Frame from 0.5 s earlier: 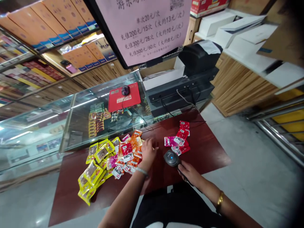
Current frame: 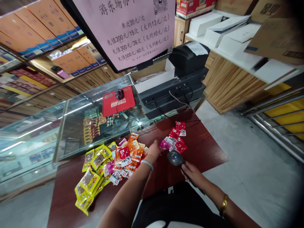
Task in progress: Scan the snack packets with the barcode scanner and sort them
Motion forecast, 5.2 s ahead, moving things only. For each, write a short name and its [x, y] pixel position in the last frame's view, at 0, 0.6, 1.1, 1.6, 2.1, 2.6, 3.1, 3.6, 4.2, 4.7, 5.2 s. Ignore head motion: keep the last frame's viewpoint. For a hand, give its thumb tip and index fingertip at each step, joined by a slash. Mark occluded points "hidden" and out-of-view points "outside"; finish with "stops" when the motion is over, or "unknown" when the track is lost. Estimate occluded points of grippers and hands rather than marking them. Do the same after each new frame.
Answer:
handheld barcode scanner: [176, 158] [158, 158] [171, 158] [185, 155] [162, 153] [166, 156] [183, 153] [165, 153] [186, 155] [185, 152] [175, 154]
pink snack packet: [166, 144] [147, 158] [131, 160] [131, 160] [131, 160] hidden hidden hidden hidden hidden hidden
red snack packet: [174, 135] [174, 135] [174, 135] [172, 137] [153, 151] [129, 154] stops
red snack packet: hidden [177, 145] [177, 145] [177, 145] [177, 145] [177, 145] [175, 145] [150, 153] [133, 147] stops
red snack packet: hidden hidden hidden hidden hidden [179, 148] [179, 148] [179, 148] [180, 146] [173, 148] [141, 146]
left hand: [164, 149]/[159, 143] [146, 161]/[142, 158] [155, 148]/[152, 143] [172, 143]/[166, 137] [155, 158]/[149, 154] [151, 152]/[149, 146] [171, 148]/[167, 144] [149, 157]/[144, 153] [177, 152]/[174, 146] [171, 155]/[167, 150] [145, 153]/[138, 147]
right hand: [181, 164]/[182, 170] [163, 164]/[166, 169] [177, 164]/[178, 170] [190, 161]/[190, 168] [167, 158]/[170, 163] [171, 162]/[173, 167] [188, 159]/[188, 166] [170, 157]/[172, 163] [192, 161]/[192, 169] [191, 158]/[191, 165] [181, 159]/[182, 165]

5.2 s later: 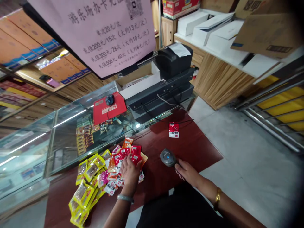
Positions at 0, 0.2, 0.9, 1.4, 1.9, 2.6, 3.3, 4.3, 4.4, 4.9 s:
handheld barcode scanner: [168, 158] [178, 154] [178, 152] [142, 171] [141, 176] [165, 165] [170, 157] [154, 164] [155, 164] [148, 169]
red snack packet: [136, 152] [140, 153] [140, 153] [140, 153] [140, 153] [140, 153] [140, 153] [140, 160] [145, 155] [134, 166]
red snack packet: [174, 130] [174, 130] [166, 147] [134, 168] [144, 168] [154, 159] [169, 142] stops
left hand: [139, 159]/[132, 154] [165, 142]/[158, 137] [165, 154]/[162, 151] [141, 173]/[137, 170] [121, 175]/[114, 172] [155, 162]/[152, 157] [160, 148]/[157, 143] [148, 156]/[145, 153] [152, 154]/[150, 150] [128, 170]/[118, 168]
right hand: [174, 164]/[177, 169] [183, 160]/[183, 165] [183, 158]/[183, 163] [147, 178]/[151, 181] [146, 184]/[150, 186] [169, 173]/[172, 179] [175, 163]/[177, 169] [158, 170]/[162, 176] [159, 172]/[163, 177] [152, 177]/[157, 181]

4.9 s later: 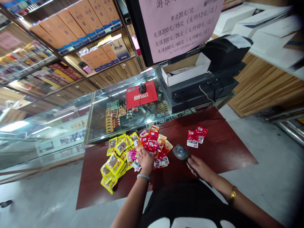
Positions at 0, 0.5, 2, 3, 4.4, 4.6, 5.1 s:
handheld barcode scanner: [181, 153] [171, 153] [183, 144] [181, 150] [191, 150] stops
pink snack packet: hidden hidden hidden [163, 146] [182, 143] [196, 140] [214, 150]
red snack packet: [152, 148] [158, 149] [194, 136] stops
red snack packet: [153, 137] [153, 137] hidden [211, 149] stops
orange snack packet: hidden hidden hidden [169, 136] [169, 136] [169, 136] [176, 137]
left hand: [154, 152]/[145, 148] [157, 153]/[153, 151] unknown
right hand: [187, 159]/[189, 165] [177, 159]/[178, 163] [189, 150]/[189, 156] [187, 158]/[186, 162] [198, 157]/[197, 163] stops

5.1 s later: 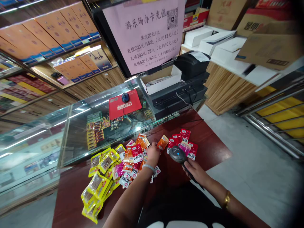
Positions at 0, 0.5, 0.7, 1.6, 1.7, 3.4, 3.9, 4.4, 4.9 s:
handheld barcode scanner: [177, 155] [178, 152] [176, 154] [174, 154] [174, 154] [173, 157] [174, 155] [169, 162] [164, 166]
orange snack packet: [162, 143] [167, 144] [181, 145] stops
orange snack packet: hidden hidden hidden [161, 149] [162, 149] [188, 142] stops
orange snack packet: hidden hidden hidden hidden hidden [158, 159] [168, 148] [170, 153] [170, 153]
red snack packet: hidden hidden hidden hidden hidden hidden hidden [152, 171] [151, 164]
left hand: [160, 148]/[157, 145] [167, 150]/[165, 145] [166, 154]/[163, 147] [159, 147]/[158, 148] [160, 147]/[159, 149] [163, 156]/[160, 151] [172, 153]/[170, 147] [151, 177]/[146, 169] [153, 168]/[150, 164]
right hand: [183, 161]/[183, 166] [184, 158]/[183, 164] [182, 160]/[182, 166] [180, 162]/[179, 166] [180, 162]/[180, 167] [179, 164]/[179, 168] [181, 161]/[180, 166] [175, 168]/[177, 172] [170, 172]/[170, 175]

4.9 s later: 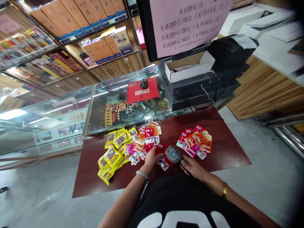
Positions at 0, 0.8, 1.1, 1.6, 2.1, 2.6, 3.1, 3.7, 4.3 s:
handheld barcode scanner: [173, 155] [182, 153] [181, 155] [181, 156] [178, 157] [178, 158] [180, 153] [165, 145] [163, 141]
red snack packet: [160, 150] [193, 145] [193, 145] [193, 145] [193, 145] hidden hidden hidden hidden
red snack packet: [165, 162] [171, 158] [169, 151] [178, 146] [187, 149] [187, 149] hidden hidden hidden
orange snack packet: hidden hidden [153, 155] [153, 155] [158, 162] [166, 154] [186, 141] stops
left hand: [161, 155]/[159, 150] [170, 162]/[166, 153] [170, 156]/[166, 151] [177, 153]/[175, 146] [156, 157]/[157, 155] [169, 156]/[167, 150] [174, 148]/[172, 141] [152, 138]/[145, 136] [154, 144]/[152, 144]
right hand: [180, 161]/[178, 163] [188, 159]/[187, 164] [188, 161]/[186, 165] [188, 162]/[187, 166] [185, 163]/[186, 169] [185, 163]/[185, 168] [187, 159]/[187, 164] [170, 149]/[171, 155] [169, 145]/[170, 151]

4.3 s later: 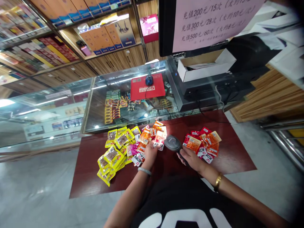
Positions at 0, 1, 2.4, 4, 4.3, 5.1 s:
handheld barcode scanner: [172, 144] [177, 143] [179, 145] [181, 153] [183, 154] [180, 158]
red snack packet: [160, 139] [183, 136] [183, 136] hidden hidden hidden
orange snack packet: [146, 135] [150, 127] [191, 146] stops
red snack packet: hidden [161, 142] [161, 142] [166, 151] [165, 146] hidden
left hand: [159, 145]/[157, 145] [157, 133]/[156, 130] [156, 132]/[152, 129] [164, 149]/[166, 144] [163, 144]/[161, 143] unknown
right hand: [179, 149]/[179, 155] [183, 149]/[184, 156] [185, 151]/[184, 157] [188, 159]/[188, 164] [191, 162]/[189, 165] [188, 165]/[186, 169]

